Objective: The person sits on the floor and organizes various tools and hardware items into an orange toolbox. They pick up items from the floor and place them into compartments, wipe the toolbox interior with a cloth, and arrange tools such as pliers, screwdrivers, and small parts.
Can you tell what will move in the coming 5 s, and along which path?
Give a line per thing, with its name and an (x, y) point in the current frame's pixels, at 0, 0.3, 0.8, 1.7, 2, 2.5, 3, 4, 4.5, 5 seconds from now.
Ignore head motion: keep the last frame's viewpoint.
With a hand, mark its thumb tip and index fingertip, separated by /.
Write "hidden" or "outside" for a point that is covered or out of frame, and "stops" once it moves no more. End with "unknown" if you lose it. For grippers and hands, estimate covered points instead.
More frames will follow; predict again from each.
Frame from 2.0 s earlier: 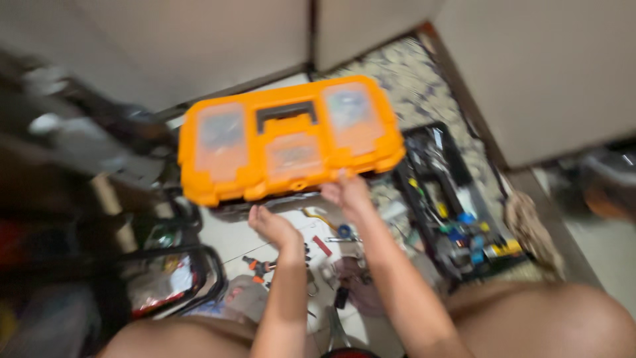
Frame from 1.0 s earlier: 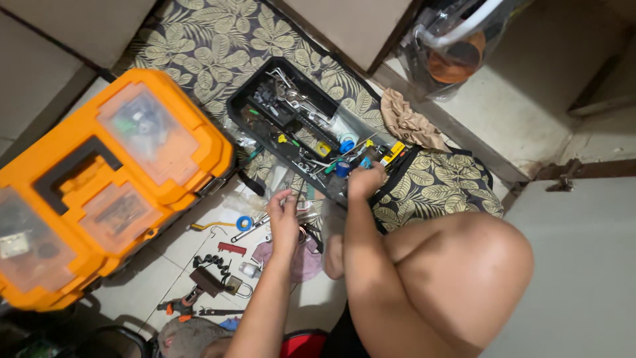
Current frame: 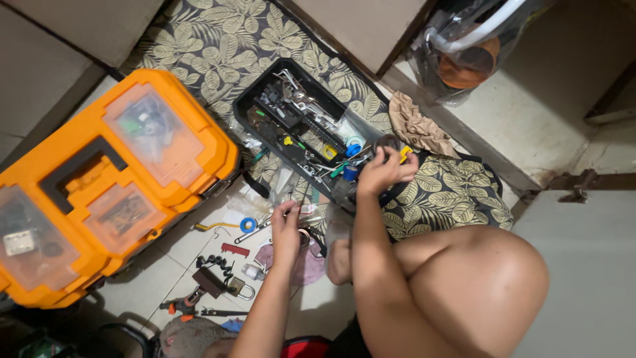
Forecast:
orange toolbox with hinged lid: (103, 189) (103, 189) (103, 189) (103, 189) (103, 189) (103, 189) (83, 183) (53, 182) (12, 204) outside
dark round roll: (388, 148) (306, 143) (242, 225) (203, 249) (182, 262) (180, 263) (171, 255) hidden hidden hidden
small grey translucent case: hidden hidden hidden (253, 191) (213, 220) (213, 218) (187, 211) (169, 202) (153, 256) (111, 270)
left hand: (294, 207)/(294, 203) (262, 173)/(276, 165) (224, 216)/(240, 210) (182, 246)/(195, 238) (163, 259)/(174, 250) (157, 264)/(169, 253) (155, 256)/(157, 247) (134, 228)/(105, 233) (15, 249)/outside outside
right hand: (379, 148)/(384, 149) (300, 152)/(305, 153) (311, 181)/(326, 171) (261, 186)/(249, 177) (203, 216)/(199, 217) (203, 218)/(201, 216) (175, 213)/(172, 205) (150, 202)/(148, 195) (134, 263)/(135, 245) (70, 286)/(55, 288)

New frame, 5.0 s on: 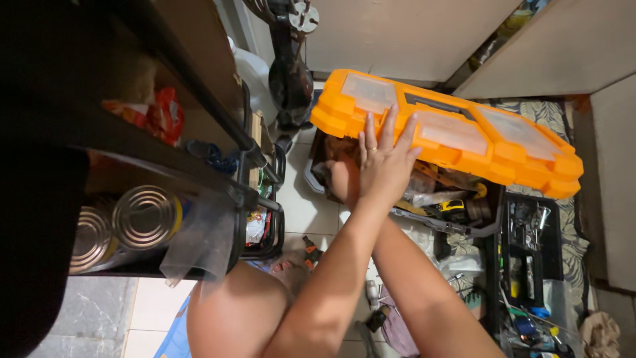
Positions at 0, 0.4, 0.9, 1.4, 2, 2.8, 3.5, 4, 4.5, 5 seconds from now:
orange toolbox with hinged lid: (445, 131) (445, 133) (447, 137) (425, 159) (426, 165) stops
small grey translucent case: (352, 194) (327, 176) (325, 172) hidden hidden hidden hidden hidden hidden hidden
left hand: (419, 152)/(416, 118) (418, 155)/(415, 122) (416, 163)/(414, 131) (386, 208)/(380, 181) (441, 278)/(448, 249) (471, 295)/(487, 267) (470, 298)/(483, 272) (466, 300)/(475, 277) (442, 285)/(449, 261) (393, 244)/(389, 219)
right hand: (331, 176)/(323, 167) (331, 183)/(326, 176) (329, 194)/(328, 178) (428, 273)/(427, 262) (471, 301)/(473, 296) (522, 317)/(533, 313) (529, 336)/(530, 331) (497, 301)/(506, 289) (458, 290)/(462, 276) (542, 291)/(546, 283)

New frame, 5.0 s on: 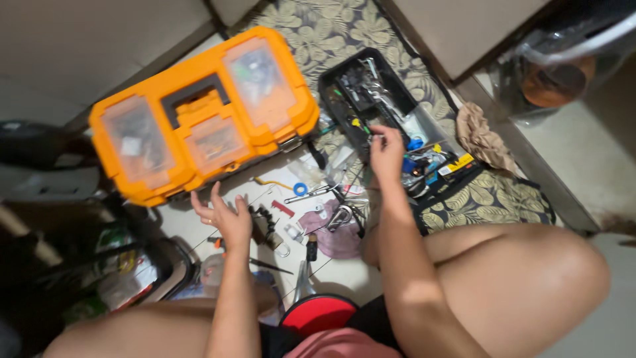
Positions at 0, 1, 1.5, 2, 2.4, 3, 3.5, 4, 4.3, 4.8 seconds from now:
dark brown sandpaper piece: (254, 230) (254, 230) (254, 230) (250, 230) (252, 228) (259, 210) (276, 206) (307, 200) (301, 201) (302, 198)
small black cylindrical part: (312, 249) (312, 249) (312, 249) (312, 249) (312, 249) (321, 212) (329, 182) (334, 202) stops
left hand: (241, 198)/(218, 184) (216, 216)/(193, 207) (211, 228)/(191, 217) (256, 237)/(249, 231) (269, 239)/(260, 232) (275, 226)/(267, 210) (288, 222)/(282, 205) (315, 229)/(312, 203) (310, 221)/(302, 201) (305, 218)/(300, 204)
right hand: (376, 138)/(373, 129) (348, 190)/(349, 191) (331, 210)/(343, 200) (315, 215)/(319, 205) (324, 217)/(328, 211) (307, 258)/(305, 252) (318, 195)/(318, 193) (345, 187)/(344, 186) (362, 173)/(357, 175) (384, 160)/(380, 155)

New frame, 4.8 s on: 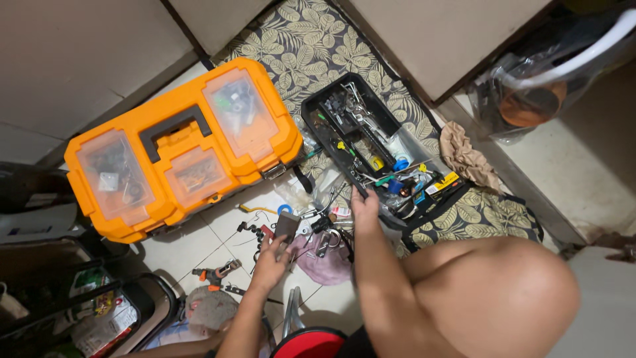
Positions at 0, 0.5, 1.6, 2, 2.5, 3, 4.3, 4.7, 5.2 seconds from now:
black tool tray with tools: (374, 149) (393, 127) (165, 154) (153, 154) (130, 171) (137, 163) (147, 166) (142, 166) (155, 163)
dark brown sandpaper piece: (286, 229) (287, 225) (275, 236) (271, 240) stops
green-handled tool: (384, 180) (384, 180) (384, 180) (384, 180) (384, 180) (384, 180) (227, 130) (266, 103) (302, 179)
left hand: (290, 250)/(285, 234) (300, 237)/(297, 224) (177, 227)/(169, 208) (178, 214)/(171, 205) (186, 216)/(183, 204) (191, 214)/(190, 204) (194, 213)/(192, 202) (192, 214)/(191, 203) (198, 212)/(195, 202)
right hand: (370, 183)/(366, 178) (393, 172)/(392, 167) (244, 176)/(241, 178) (256, 174)/(259, 176) (227, 139)/(236, 134) (249, 116)/(246, 102) (225, 141)/(217, 126) (275, 106)/(275, 99) (325, 171)/(318, 176)

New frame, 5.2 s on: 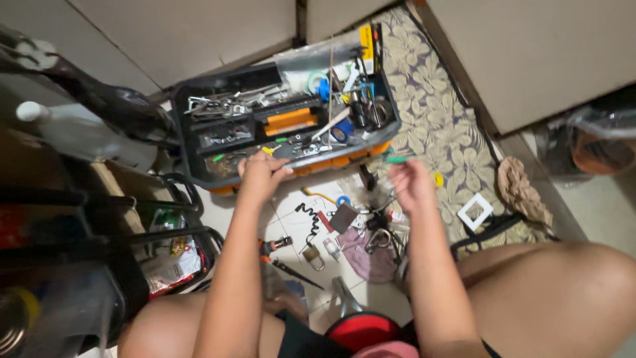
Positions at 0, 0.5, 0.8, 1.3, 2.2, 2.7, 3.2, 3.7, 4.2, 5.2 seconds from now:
black tool tray with tools: (284, 115) (285, 114) (285, 115) (280, 113) (284, 111) (286, 111) (287, 110) (291, 114) (291, 116) (427, 138)
green-handled tool: (396, 160) (354, 218) (347, 244) stops
white switch cover plate: (475, 212) (475, 212) (475, 212) (478, 196) (445, 176) (445, 176) (407, 184) (363, 185) (364, 176) (454, 106)
pink and green sponge: (416, 204) (416, 204) (416, 204) (416, 204) (416, 204) (416, 204) (373, 201) (339, 214) stops
left hand: (290, 173)/(288, 163) (289, 172)/(285, 162) (288, 172)/(284, 161) (282, 173)/(279, 162) (283, 173)/(280, 163) (286, 172)/(283, 162) (288, 172)/(285, 160) (294, 167)/(290, 159) (290, 147)/(274, 124) (443, 132)/(421, 133)
right hand: (408, 160)/(401, 163) (359, 211)/(361, 212) (390, 201)/(388, 201) (449, 195)/(458, 196) (361, 202)/(358, 192) (424, 187)/(423, 178) (382, 192)/(379, 191) (376, 195)/(380, 185) (379, 190)/(372, 179) (466, 135)/(461, 121)

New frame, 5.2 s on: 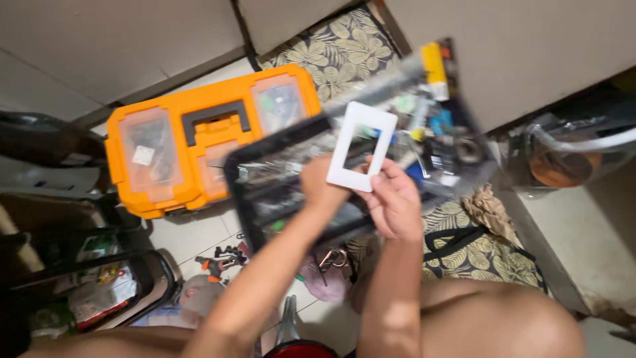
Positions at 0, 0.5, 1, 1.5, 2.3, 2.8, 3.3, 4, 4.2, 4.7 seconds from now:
orange toolbox with hinged lid: (214, 139) (214, 139) (214, 139) (214, 139) (201, 141) (181, 116) (195, 122) (224, 142) (216, 138) (216, 138)
black tool tray with tools: (353, 171) (382, 208) (354, 216) (366, 214) (366, 214) (366, 214) (366, 214) (366, 214) (361, 211) (360, 214)
white switch cover plate: (362, 146) (381, 152) (323, 176) (293, 185) (298, 200) (303, 147) (309, 142) hidden hidden hidden
left hand: (362, 168)/(342, 168) (389, 195)/(389, 193) (351, 209)/(347, 196) (255, 195)/(260, 193) (227, 189)/(243, 191) (201, 145)/(222, 153) (215, 164)/(233, 169) (243, 196)/(257, 205) (270, 209)/(274, 217) (297, 235)/(292, 226)
right hand: (375, 178)/(372, 161) (393, 181)/(389, 164) (338, 193)/(332, 181) (303, 202)/(300, 190) (309, 215)/(304, 203) (301, 165)/(300, 158) (316, 183)/(317, 177) (333, 190)/(335, 184) (356, 198)/(364, 195) (366, 203)/(365, 201)

